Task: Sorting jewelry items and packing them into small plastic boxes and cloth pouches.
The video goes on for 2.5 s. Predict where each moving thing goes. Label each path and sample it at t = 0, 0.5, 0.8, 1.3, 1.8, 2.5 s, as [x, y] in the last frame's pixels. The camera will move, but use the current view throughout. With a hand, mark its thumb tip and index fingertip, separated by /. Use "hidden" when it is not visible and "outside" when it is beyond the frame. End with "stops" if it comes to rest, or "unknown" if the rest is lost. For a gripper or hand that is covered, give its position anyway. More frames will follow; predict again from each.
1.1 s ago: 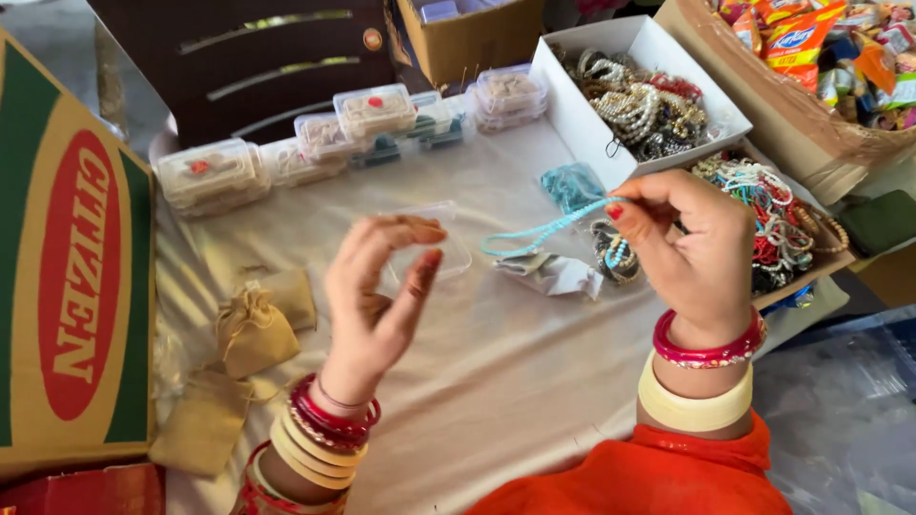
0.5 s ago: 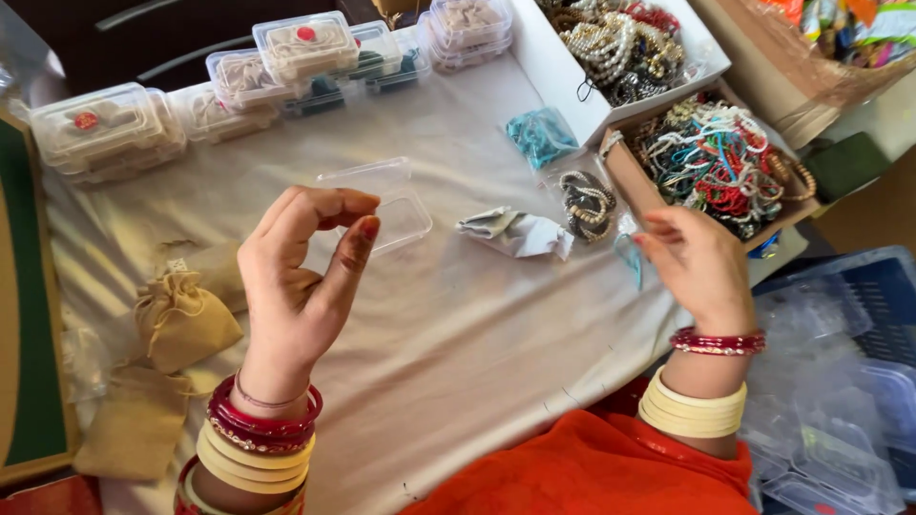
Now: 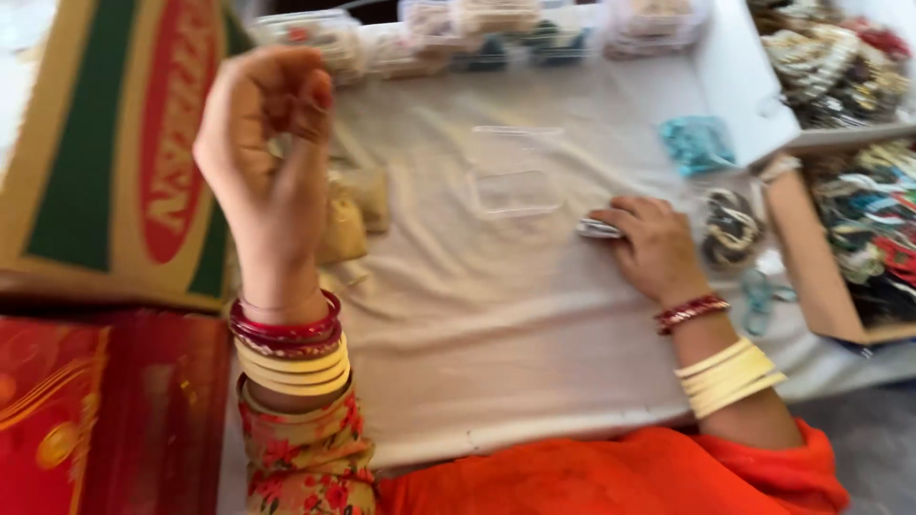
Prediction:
beige drawstring cloth pouch: [341, 226] [341, 226] [341, 226] [325, 230] [481, 205] [504, 201]
left hand: [328, 82]/[318, 66] [699, 396]/[672, 318] [754, 484]/[729, 395] outside [445, 193]/[447, 151] [515, 203]/[527, 159]
right hand: [617, 239]/[596, 214] [631, 232]/[626, 162] [611, 160]/[595, 76] [289, 264]/[284, 208] [467, 213]/[462, 139] [640, 168]/[599, 113]

